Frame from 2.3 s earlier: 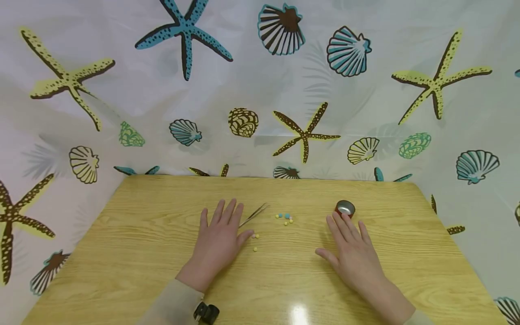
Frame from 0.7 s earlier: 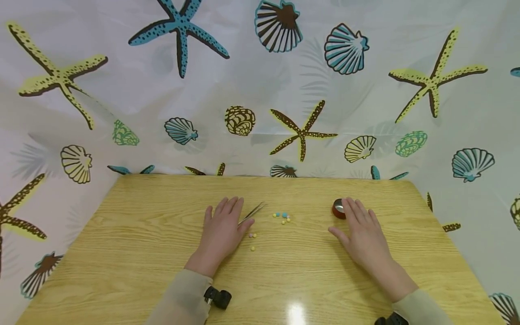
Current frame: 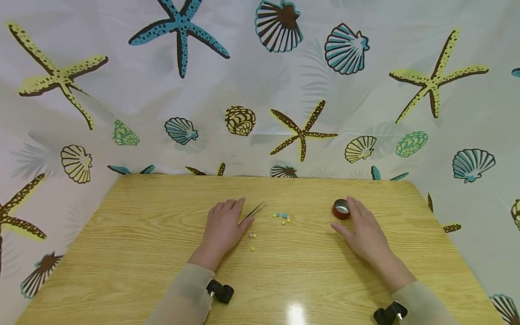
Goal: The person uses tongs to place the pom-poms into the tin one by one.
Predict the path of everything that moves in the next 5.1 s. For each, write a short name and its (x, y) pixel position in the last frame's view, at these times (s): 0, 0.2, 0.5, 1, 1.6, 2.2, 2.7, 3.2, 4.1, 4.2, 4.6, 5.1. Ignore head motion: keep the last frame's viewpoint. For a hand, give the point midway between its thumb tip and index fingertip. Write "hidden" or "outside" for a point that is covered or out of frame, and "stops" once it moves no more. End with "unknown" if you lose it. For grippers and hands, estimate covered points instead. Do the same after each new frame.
metal tweezers: (253, 212) (253, 212) (253, 212) (253, 212) (253, 212) (252, 210) (251, 211) (250, 212) (242, 218) (242, 219) (241, 224) (235, 231)
small round red tin: (341, 209) (341, 209) (341, 209) (341, 209) (342, 209) (342, 210) (337, 213) (329, 218) (317, 225) (315, 226) (312, 228) (311, 229)
left hand: (237, 203) (237, 204) (238, 206) (239, 207) (240, 208) (239, 209) (237, 210) (234, 210) (228, 215) (227, 216) (225, 220) (221, 225)
right hand: (319, 204) (318, 204) (318, 203) (318, 202) (321, 201) (319, 202) (314, 205) (306, 210) (295, 217) (293, 218) (291, 220) (290, 221)

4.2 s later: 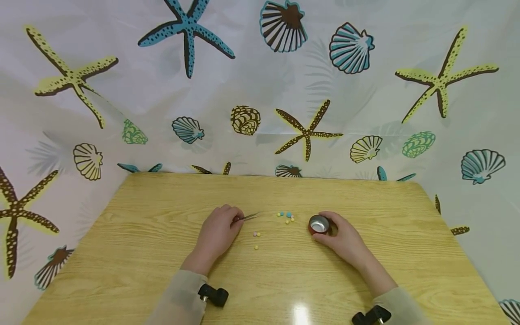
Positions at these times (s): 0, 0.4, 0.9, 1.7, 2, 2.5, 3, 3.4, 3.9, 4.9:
metal tweezers: (246, 218) (245, 222) (239, 228) (239, 229) (239, 226) (245, 218) (271, 218) (289, 219) (297, 224) (267, 218)
pink pom-pom: (255, 234) (255, 234) (255, 234) (254, 231) (254, 227) (261, 217) (287, 215) (304, 217) (311, 224) hidden
left hand: (232, 215) (230, 218) (225, 223) (222, 224) (221, 221) (228, 215) (250, 214) (267, 214) (274, 219) (248, 216)

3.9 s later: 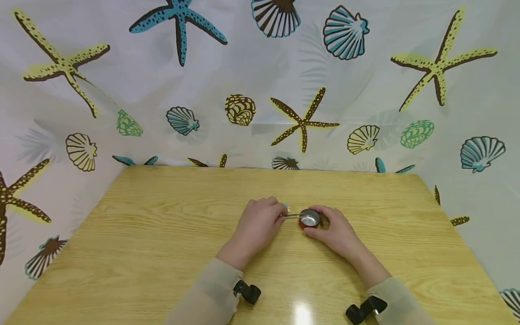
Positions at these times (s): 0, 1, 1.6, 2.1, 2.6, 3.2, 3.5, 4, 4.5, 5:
metal tweezers: (292, 217) (263, 210) (241, 217) (236, 221) (236, 224) (236, 223) (238, 217) (250, 213) (271, 211) (289, 213)
yellow pom-pom: (252, 225) (252, 225) (252, 225) (252, 225) (252, 225) (251, 224) (252, 216) (264, 211) (287, 210) (304, 212)
left hand: (270, 211) (243, 208) (224, 214) (219, 217) (219, 219) (220, 219) (221, 215) (231, 210) (251, 208) (266, 209)

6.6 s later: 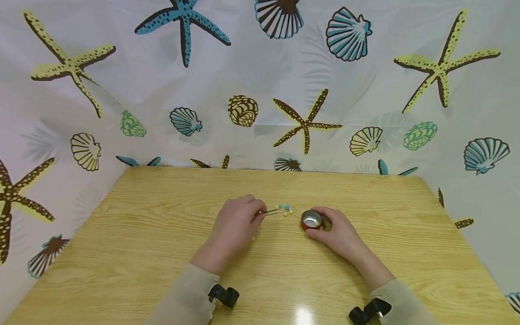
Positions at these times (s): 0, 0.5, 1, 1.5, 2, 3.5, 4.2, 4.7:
metal tweezers: (271, 212) (250, 217) (239, 232) (237, 236) (237, 238) (275, 215) (294, 216) (292, 215)
yellow pom-pom: (253, 238) (253, 238) (253, 238) (253, 238) (252, 238) (290, 213) (309, 215) hidden
left hand: (252, 210) (231, 215) (223, 226) (220, 232) (219, 234) (255, 212) (272, 211) (271, 211)

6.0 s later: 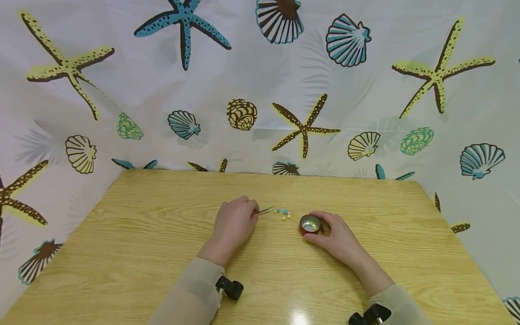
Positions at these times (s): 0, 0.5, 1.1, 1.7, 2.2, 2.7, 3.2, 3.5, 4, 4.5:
metal tweezers: (263, 211) (262, 213) (262, 212) (265, 209) (281, 211) (293, 224) (295, 227) (293, 223) (276, 208) (268, 207)
yellow pom-pom: (275, 211) (274, 211) (274, 209) (279, 205) (296, 208) (309, 223) (310, 228) hidden hidden hidden
left hand: (244, 209) (243, 211) (243, 210) (247, 207) (260, 209) (271, 218) (271, 222) (270, 219) (257, 207) (249, 206)

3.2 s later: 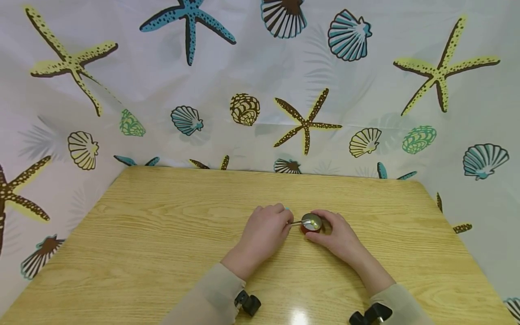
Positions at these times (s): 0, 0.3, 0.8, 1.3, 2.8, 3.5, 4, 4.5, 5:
metal tweezers: (298, 223) (296, 219) (279, 204) (270, 203) (266, 207) (279, 203) (297, 215) (298, 220) (298, 220)
small blue pom-pom: (280, 206) (280, 206) (280, 206) (280, 206) (278, 204) (291, 199) (311, 212) (311, 219) hidden
left hand: (275, 218) (273, 215) (260, 203) (252, 203) (248, 206) (259, 202) (274, 211) (275, 215) (275, 216)

